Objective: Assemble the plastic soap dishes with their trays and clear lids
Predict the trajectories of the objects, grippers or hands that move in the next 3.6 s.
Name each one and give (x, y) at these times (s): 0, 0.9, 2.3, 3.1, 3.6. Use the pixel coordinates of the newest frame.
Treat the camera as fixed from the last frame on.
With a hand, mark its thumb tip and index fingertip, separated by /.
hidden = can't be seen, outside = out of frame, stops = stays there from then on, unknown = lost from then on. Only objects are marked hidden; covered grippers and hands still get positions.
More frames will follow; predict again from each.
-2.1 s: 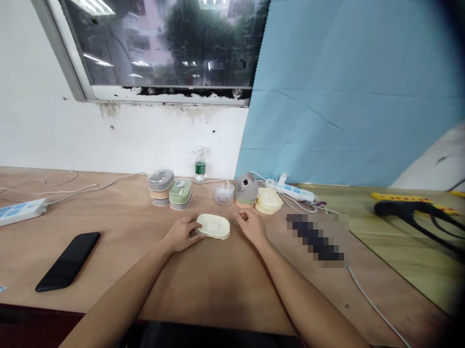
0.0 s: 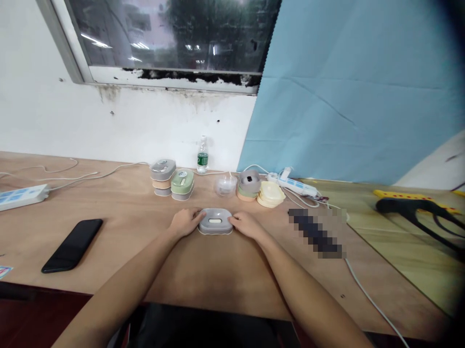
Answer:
gray soap dish shell: (215, 220) (214, 220) (213, 220) (212, 216) (183, 176)
clear plastic lid: (226, 184) (227, 183) (213, 215) (212, 213) (183, 172)
left hand: (205, 213)/(205, 213) (201, 211)/(199, 207) (199, 211)/(199, 202) (203, 231)/(203, 203) (185, 185)/(168, 169)
right hand: (229, 219)/(237, 229) (233, 191)/(232, 188) (227, 211)/(234, 226) (231, 207)/(233, 223) (230, 207)/(229, 219)

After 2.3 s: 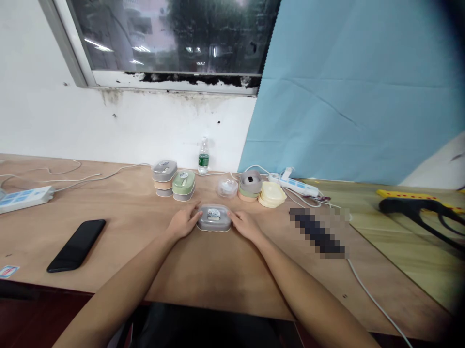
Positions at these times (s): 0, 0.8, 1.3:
gray soap dish shell: (214, 219) (213, 216) (184, 177)
clear plastic lid: (214, 215) (213, 212) (184, 173)
left hand: (201, 211)/(200, 202) (204, 231)/(204, 202) (186, 186)/(170, 169)

